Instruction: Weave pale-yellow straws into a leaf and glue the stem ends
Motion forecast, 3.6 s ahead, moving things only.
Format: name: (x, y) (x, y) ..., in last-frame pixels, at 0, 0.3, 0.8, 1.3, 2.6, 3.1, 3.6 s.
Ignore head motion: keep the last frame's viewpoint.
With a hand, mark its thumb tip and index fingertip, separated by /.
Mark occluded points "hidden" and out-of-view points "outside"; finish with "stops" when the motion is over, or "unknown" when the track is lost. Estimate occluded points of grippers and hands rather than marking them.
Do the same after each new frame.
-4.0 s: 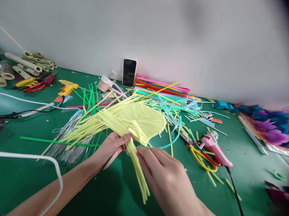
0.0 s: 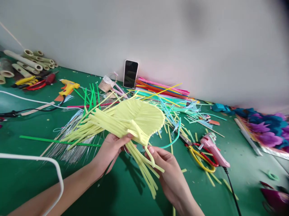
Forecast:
pink hot glue gun: (213, 149) (213, 149) (213, 149) (213, 149) (213, 149) (212, 143) (244, 149)
left hand: (135, 134)/(135, 134) (137, 137)/(135, 139) (137, 137)/(134, 139) (138, 140)/(135, 139) (133, 135)/(131, 133) (133, 133)/(132, 131) (133, 131)/(130, 129)
right hand: (149, 146)/(144, 152) (149, 148)/(146, 150) (147, 153)/(146, 153) (148, 150)/(146, 153) (191, 147)/(188, 143) (207, 149)/(212, 145) (221, 146)/(213, 150)

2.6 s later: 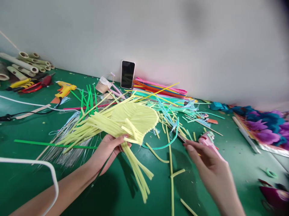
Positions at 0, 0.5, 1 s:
pink hot glue gun: (208, 141) (211, 143) (241, 148)
right hand: (188, 147)/(186, 143) (205, 149)/(210, 144) (219, 146)/(211, 150)

